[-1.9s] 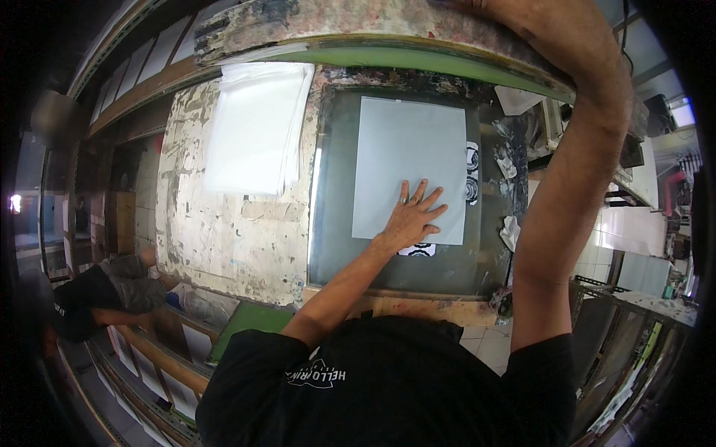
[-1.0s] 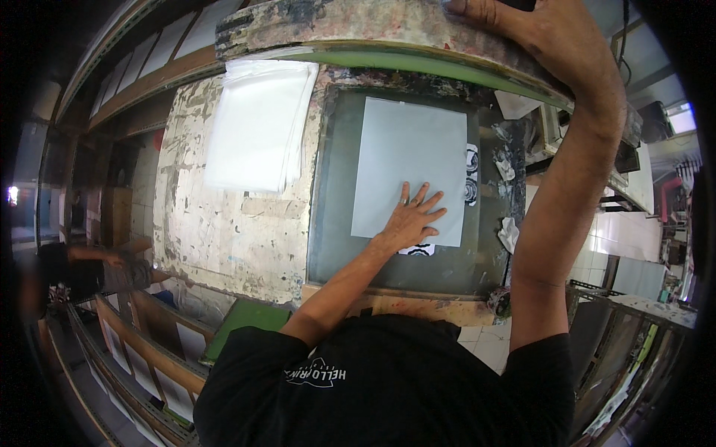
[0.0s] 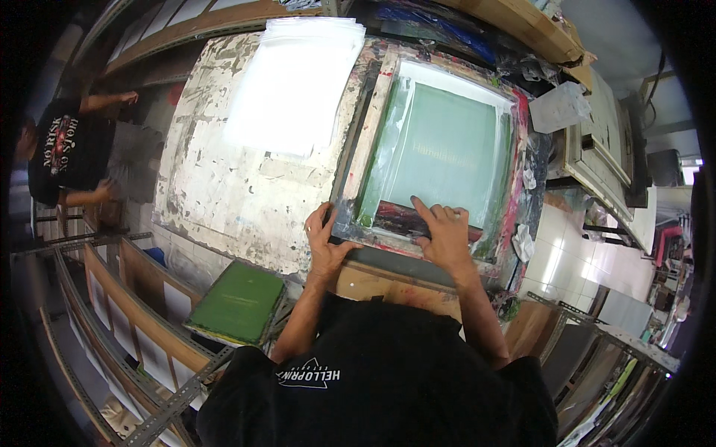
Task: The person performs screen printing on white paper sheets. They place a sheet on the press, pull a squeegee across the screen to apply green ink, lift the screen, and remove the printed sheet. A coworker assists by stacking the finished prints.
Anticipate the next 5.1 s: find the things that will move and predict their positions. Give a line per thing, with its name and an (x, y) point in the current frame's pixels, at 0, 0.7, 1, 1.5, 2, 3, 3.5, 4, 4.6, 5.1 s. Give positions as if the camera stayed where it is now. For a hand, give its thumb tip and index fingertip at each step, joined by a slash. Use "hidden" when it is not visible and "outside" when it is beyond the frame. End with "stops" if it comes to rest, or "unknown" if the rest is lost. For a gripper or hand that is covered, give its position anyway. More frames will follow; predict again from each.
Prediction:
wooden printing screen with green mesh: (440, 159) (428, 159) (429, 156) (438, 155) (482, 66) (474, 31) (475, 30) (481, 28) (507, 35) (510, 43)
dark red squeegee: (427, 221) (462, 85) (464, 76) (453, 201) (534, 46) outside outside outside hidden hidden
translucent white sheet: (450, 182) (450, 182) (450, 182) (450, 182) (450, 182) (330, 149) (189, 189) (189, 189) (189, 189) hidden
translucent white sheet: hidden hidden hidden hidden hidden hidden (287, 88) (322, 120) (435, 154) (439, 162)
left hand: (360, 245)/(337, 209) (358, 253)/(337, 218) (358, 252)/(336, 217) (362, 246)/(331, 213) (393, 89)/(379, 81) (258, 142)/(255, 146) (296, 138)/(287, 126) (359, 165)/(355, 156) (450, 210)/(464, 187) (452, 220)/(466, 198)
right hand: (419, 237)/(416, 204) (457, 99)/(456, 69) (458, 84)/(454, 62) (454, 207)/(441, 183) (545, 83)/(560, 33) (564, 23)/outside (561, 23)/outside (565, 23)/outside (538, 8)/(550, 4) (538, 15)/(545, 11)

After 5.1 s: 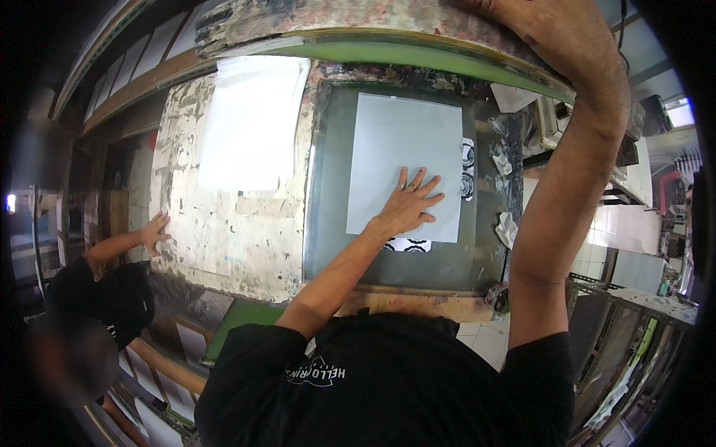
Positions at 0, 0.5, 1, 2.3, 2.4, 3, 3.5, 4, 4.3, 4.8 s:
wooden printing screen with green mesh: (412, 38) (396, 147) (405, 161) (403, 165) (400, 167) (405, 86) (410, 30) (398, 32) (403, 35) (390, 33)
dark red squeegee: hidden (413, 166) (408, 220) (420, 155) (420, 166) (449, 40) outside outside outside outside
translucent white sheet: (406, 167) (387, 235) (387, 235) (387, 235) (387, 235) (387, 235) (409, 167) (292, 169) (231, 205) (158, 253)
left hand: (432, 222)/(442, 197) (328, 243)/(281, 178) (343, 262)/(316, 235) (346, 267)/(312, 240) (346, 267)/(311, 240) (328, 117)/(303, 104) (369, 117)/(362, 118) (225, 176)/(227, 179) (185, 238)/(187, 244) (268, 172)/(263, 169)
right hand: outside (447, 185)/(441, 139) (403, 234)/(393, 204) (418, 159)/(402, 141) (419, 171)/(402, 153) (465, 86)/(472, 20) outside outside outside outside

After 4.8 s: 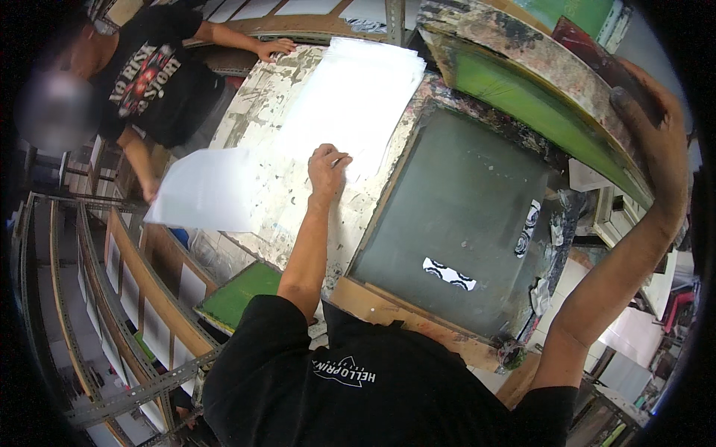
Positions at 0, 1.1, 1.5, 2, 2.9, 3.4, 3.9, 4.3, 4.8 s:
wooden printing screen with green mesh: (535, 95) (566, 114) (566, 116) (504, 192) (473, 204) (469, 205) (478, 204) (503, 193) (556, 97)
dark red squeegee: (599, 65) hidden hidden (524, 212) (496, 170) (513, 121) (494, 202) (505, 248) (626, 90)
translucent white sheet: (349, 110) (479, 205) (478, 206) (476, 262) hidden hidden hidden hidden (476, 209)
left hand: (350, 160)/(346, 155) (480, 261)/(497, 238) (481, 265)/(497, 242) (424, 248)/(368, 160) (385, 277)/(372, 242) (385, 277)/(372, 242) (388, 274)/(372, 240) (396, 224)/(349, 185) (455, 147)/(448, 135)
right hand: (613, 93)/(615, 64) (594, 89)/(608, 80) (596, 90)/(604, 79) (538, 235)/(552, 197) (491, 185)/(494, 153) (509, 132)/(507, 108) (492, 207)/(485, 185) (499, 274)/(521, 228) (593, 93)/(599, 68)

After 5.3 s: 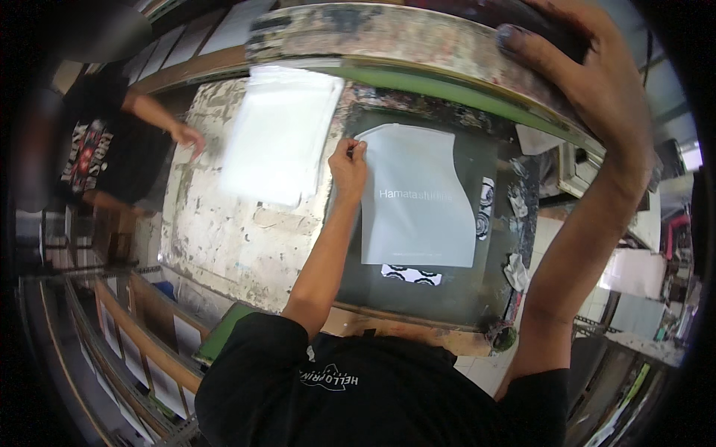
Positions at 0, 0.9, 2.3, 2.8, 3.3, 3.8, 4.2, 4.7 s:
wooden printing screen with green mesh: (447, 65) (433, 68) (470, 81) (468, 87) (450, 100) (420, 202) (426, 192) (415, 200)
dark red squeegee: (537, 20) (501, 11) hidden hidden hidden (419, 260) (426, 234) (449, 121)
translucent white sheet: (414, 196) (225, 210) (225, 210) hidden hidden hidden hidden hidden
translucent white sheet: hidden (257, 142) (419, 188) (434, 205) (429, 227) hidden hidden hidden
left hand: (361, 144)/(358, 145) (290, 182)/(282, 174) (440, 241)/(450, 215) (450, 263)/(462, 238) (451, 259)/(455, 219) (352, 288)/(324, 246) (352, 286)/(330, 258) (354, 293)/(329, 263)
right hand: (491, 44)/(501, 10) (528, 39)/(526, 7) (488, 42)/(507, 17) (485, 44)/(503, 15) (492, 68)/(497, 51) (427, 271)/(420, 242) (423, 250)/(418, 216) (447, 135)/(443, 102)

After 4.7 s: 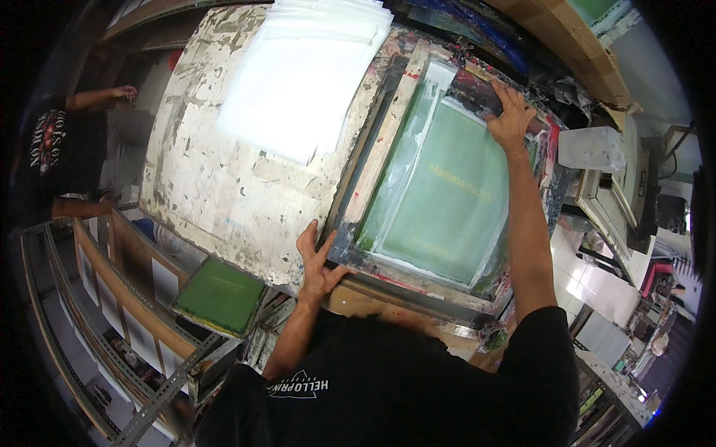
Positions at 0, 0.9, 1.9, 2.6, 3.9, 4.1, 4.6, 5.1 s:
wooden printing screen with green mesh: (442, 179) (461, 187) (620, 101) (566, 67) (578, 83) (575, 82) (586, 88) (619, 135)
dark red squeegee: (494, 103) (472, 247) hidden (644, 60) (646, 65) (644, 63) (652, 71) hidden
translucent white sheet: hidden hidden (538, 233) (311, 139) (42, 314) (42, 314) hidden hidden
translucent white sheet: hidden hidden hidden hidden (287, 71) (315, 126) (428, 156) (454, 176)
left hand: (357, 267)/(335, 231) (359, 263)/(330, 228) (430, 98)/(420, 94) (224, 143)/(223, 145) (291, 92)/(287, 89) (367, 165)/(363, 161) (441, 223)/(456, 201) (448, 246)/(467, 229)
right hand: (487, 116)/(493, 81) (462, 250)/(459, 222) (664, 124)/(666, 98) unknown

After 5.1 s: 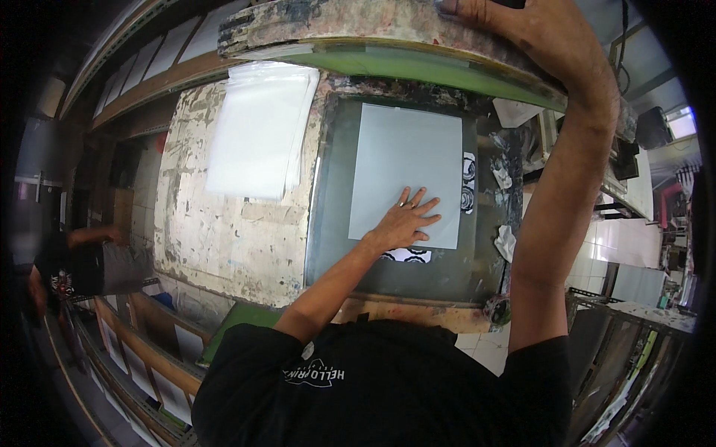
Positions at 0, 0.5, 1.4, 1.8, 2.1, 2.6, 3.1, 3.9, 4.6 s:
wooden printing screen with green mesh: (414, 50) (415, 52) (412, 64) (405, 69) (393, 174) (405, 175) (395, 181) (404, 180) (418, 108)
dark red squeegee: (509, 3) hidden hidden (506, 28) (408, 195) (407, 226) (418, 104) (423, 153) (442, 65)
translucent white sheet: (407, 175) (409, 180) (407, 180) (406, 180) (383, 255) stops
right hand: (429, 14)/outside (436, 14)/outside (439, 26)/(449, 4) (430, 47)/(445, 12) (435, 207)/(427, 170) (408, 244)/(396, 210) (424, 120)/(414, 88) (425, 159)/(410, 141) (439, 94)/(464, 47)

